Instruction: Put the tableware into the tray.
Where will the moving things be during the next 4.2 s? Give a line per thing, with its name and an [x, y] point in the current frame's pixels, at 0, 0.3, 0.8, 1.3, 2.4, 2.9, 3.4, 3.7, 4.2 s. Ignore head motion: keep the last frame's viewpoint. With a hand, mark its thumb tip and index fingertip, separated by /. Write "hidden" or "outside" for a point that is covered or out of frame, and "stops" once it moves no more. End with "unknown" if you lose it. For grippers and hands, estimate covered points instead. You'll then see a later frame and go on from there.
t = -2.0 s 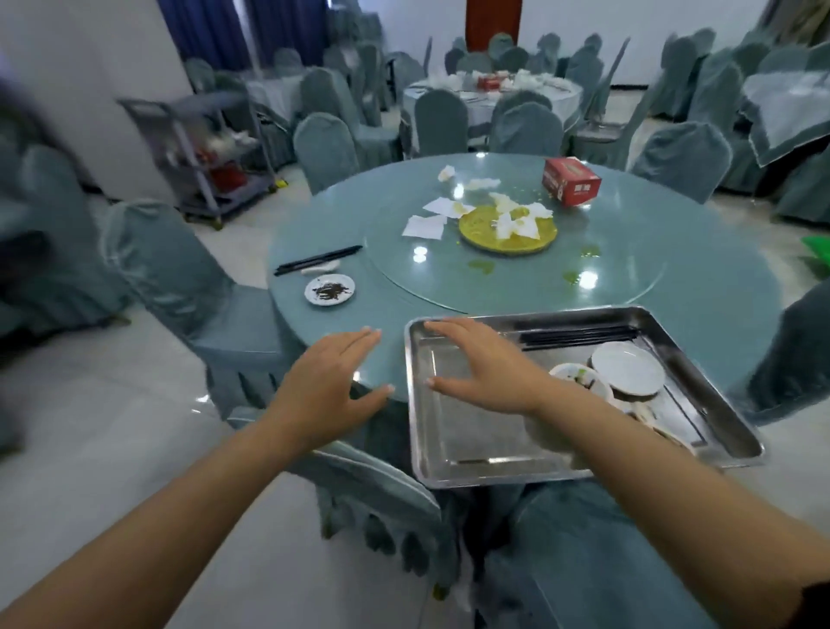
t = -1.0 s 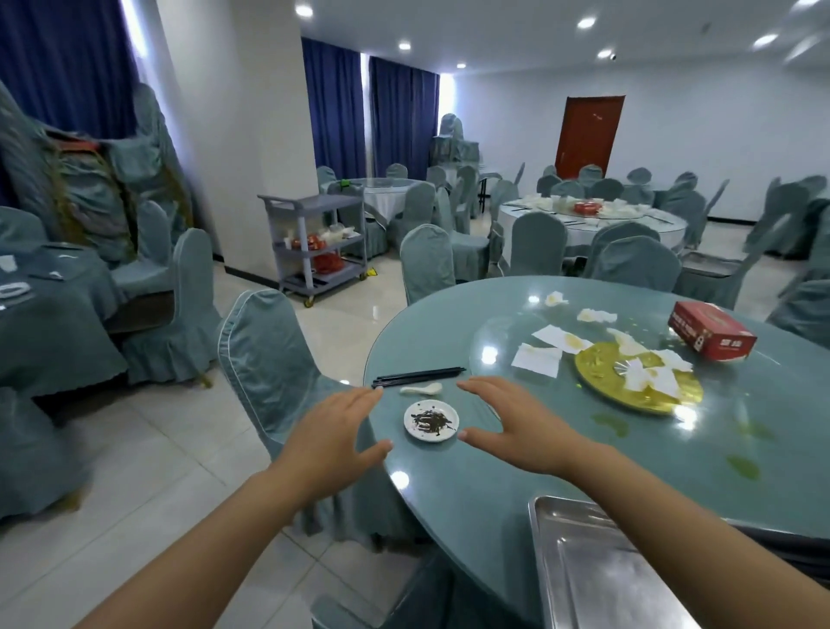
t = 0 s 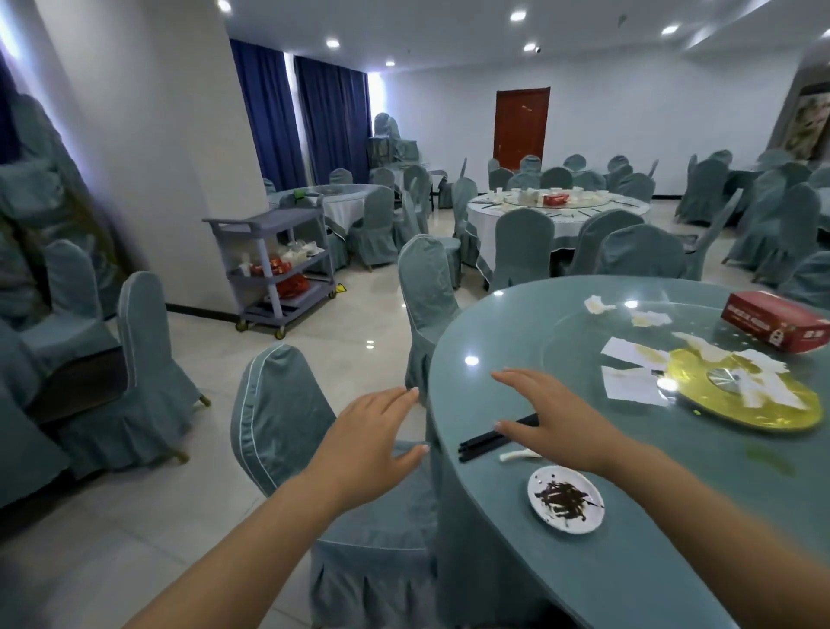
bundle of black chopsticks: [493, 441] [493, 441] [493, 441] [493, 441] [514, 432] [511, 435] [509, 438] [504, 428] [534, 390]
small white dish with dark scraps: [565, 499] [565, 499] [565, 499] [565, 499] [565, 499] [558, 493] [555, 498] [560, 494] [588, 467]
left hand: [433, 434]/[422, 373] [423, 383]/[422, 339] [448, 368]/[453, 338] [483, 405]/[485, 391] [494, 447]/[494, 430] [495, 449]/[491, 432] [479, 439]/[486, 432] [480, 424]/[485, 425] [514, 383]/[519, 384]
right hand: [492, 419]/[488, 366] [470, 377]/[473, 340] [503, 361]/[513, 336] [562, 412]/[584, 396] [533, 504]/[569, 457] [535, 507]/[564, 457] [529, 510]/[561, 462] [530, 503]/[567, 459] [543, 466]/[610, 438]

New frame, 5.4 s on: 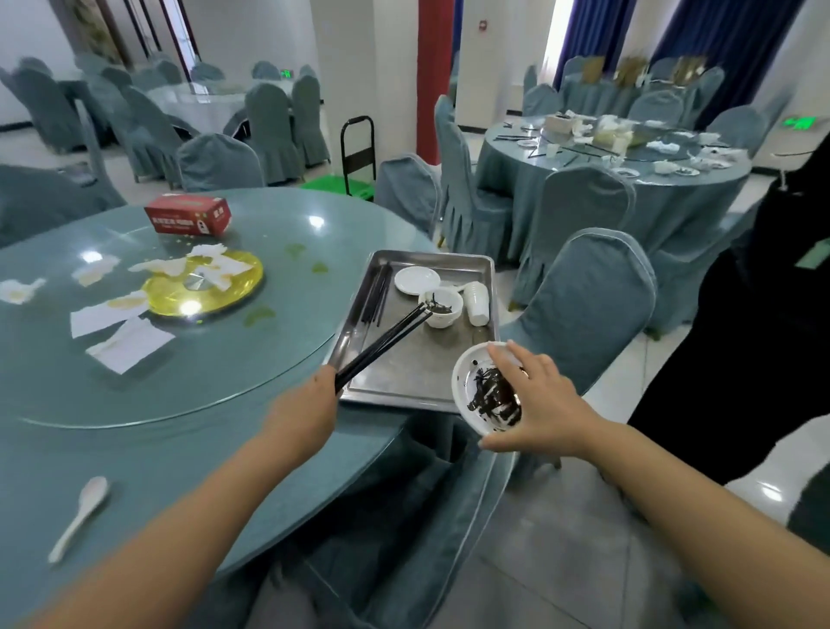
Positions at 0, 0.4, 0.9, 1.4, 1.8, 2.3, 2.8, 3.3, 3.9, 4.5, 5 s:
bundle of black chopsticks: [359, 363] [397, 341] [477, 297] [448, 274] [428, 275] [412, 274] [404, 279] [409, 282] [401, 261] [406, 261] [419, 250]
small white dish with dark scraps: [492, 389] [520, 373] [573, 318] [530, 271] [482, 257] [431, 264] [415, 276] [421, 278] stops
left hand: [328, 388]/[327, 390] [378, 362]/[368, 365] [453, 318]/[450, 323] [431, 297]/[426, 301] [413, 303]/[412, 304] [407, 299]/[403, 305] [402, 304]/[402, 309] [408, 310]/[409, 311] [406, 284]/[397, 288] [413, 275]/[405, 279] [425, 260]/[416, 268]
right hand: [479, 445]/[488, 342] [510, 419]/[521, 335] [573, 355]/[561, 294] [533, 300]/[516, 253] [490, 277]/[468, 246] [443, 280]/[415, 258] [429, 293]/[397, 273] [437, 293]/[406, 276] [410, 257]/[407, 271] [394, 258]/[393, 271] [398, 245]/[395, 254]

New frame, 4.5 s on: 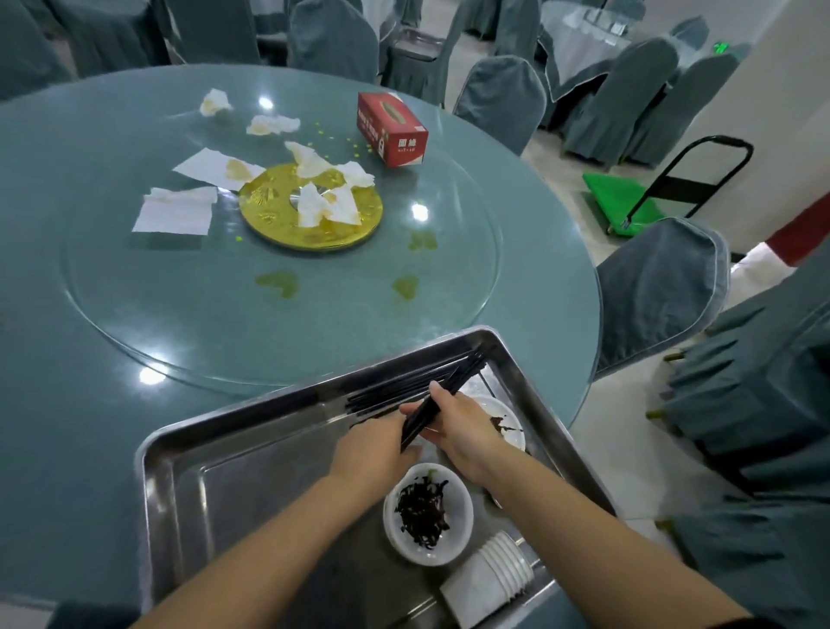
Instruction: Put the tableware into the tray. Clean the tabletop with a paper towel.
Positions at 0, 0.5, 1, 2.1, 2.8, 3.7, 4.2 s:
bundle of black chopsticks: [420, 418] [448, 426] [485, 430] [402, 390] stops
left hand: [423, 439]/[414, 429] [454, 447]/[437, 436] [412, 403]/[427, 333] [362, 410]/[356, 398] [389, 426]/[368, 403] [360, 430]/[341, 385] outside
right hand: [430, 386]/[415, 399] [464, 372]/[450, 377] [450, 378]/[450, 387] [453, 383]/[439, 365] [454, 382]/[443, 359] [418, 409]/[415, 352] outside/[142, 498]

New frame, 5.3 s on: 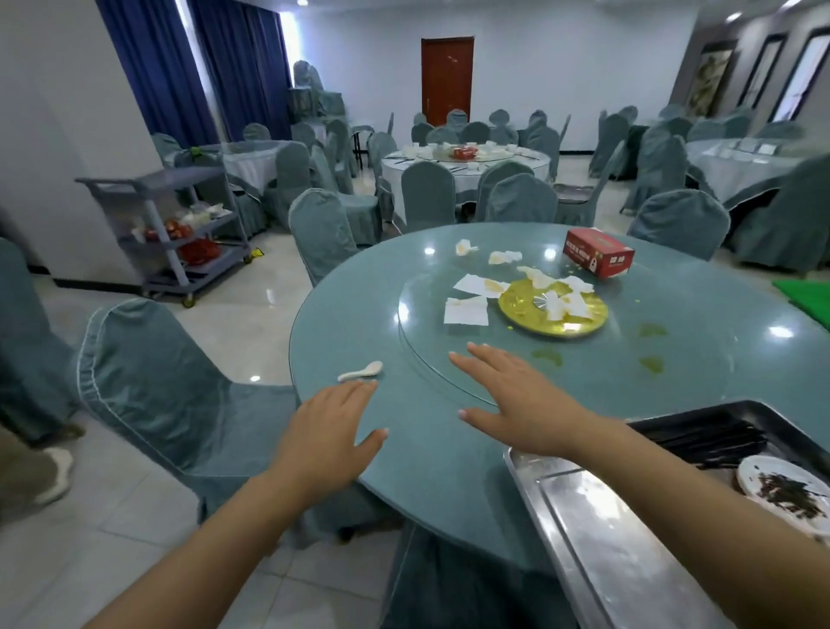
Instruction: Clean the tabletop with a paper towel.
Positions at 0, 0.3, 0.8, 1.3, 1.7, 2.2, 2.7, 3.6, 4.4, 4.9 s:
white ceramic soup spoon: [362, 372] [362, 372] [362, 372] [362, 372] [363, 368] [371, 374] [411, 398] outside outside outside
left hand: [390, 423]/[377, 372] [328, 386]/[328, 344] [336, 384]/[336, 353] [345, 379]/[345, 361] [353, 374]/[351, 367] [358, 377]/[358, 378] [391, 398]/[398, 395] outside outside outside
right hand: [456, 408]/[448, 345] [394, 384]/[401, 330] [411, 382]/[422, 339] [411, 386]/[426, 357] [410, 417]/[427, 392] [411, 425]/[431, 403] [410, 398]/[436, 382] outside outside outside

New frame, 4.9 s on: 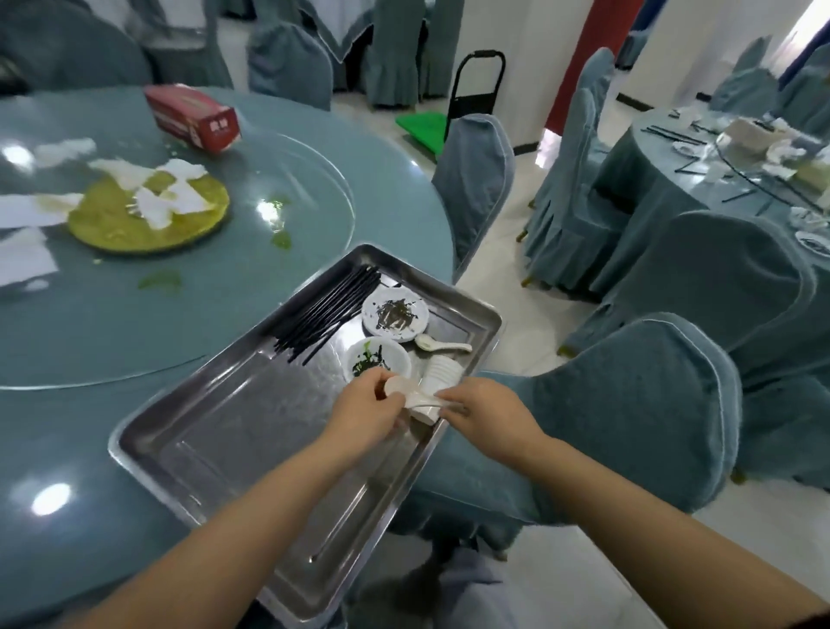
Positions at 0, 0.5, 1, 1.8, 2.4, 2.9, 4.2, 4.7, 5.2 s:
white ceramic soup spoon: [414, 396] [433, 331] [437, 336] [428, 337] [424, 341] [427, 345] [452, 344] stops
left hand: [400, 395]/[404, 385] [420, 330]/[403, 312] [413, 340]/[396, 323] [401, 339]/[390, 322] [396, 341]/[386, 323] [395, 345]/[383, 322] [386, 300]/[360, 267] [398, 334]/[351, 271] [712, 365]/[657, 238]
right hand: [436, 407]/[431, 403] [452, 332]/[448, 334] [453, 335]/[456, 343] [440, 336]/[447, 345] [437, 332]/[439, 340] [444, 338]/[445, 344] [423, 278]/[406, 265] [464, 278]/[430, 245] [757, 319]/[689, 248]

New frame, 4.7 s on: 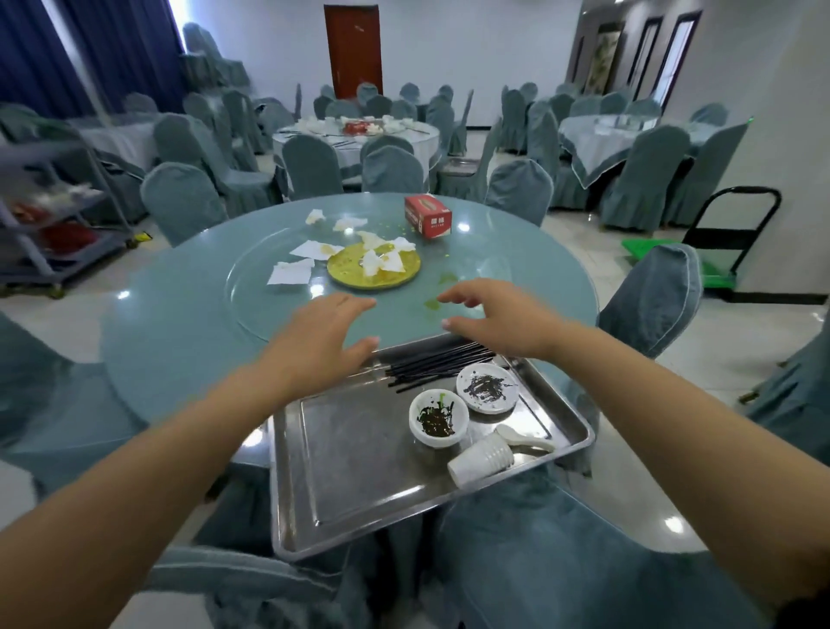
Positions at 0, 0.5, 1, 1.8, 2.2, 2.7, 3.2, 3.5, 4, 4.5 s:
left hand: [379, 337]/[374, 294] [437, 361]/[437, 281] outside outside outside outside/[797, 281] [747, 259]/[699, 247] [694, 240]/[658, 231] [586, 259]/[561, 250] [504, 301]/[480, 301]
right hand: [441, 322]/[437, 297] [510, 361]/[491, 304] outside outside outside outside [760, 253]/[729, 236] [715, 236]/[689, 223] [599, 252]/[576, 240] [522, 279]/[503, 273]

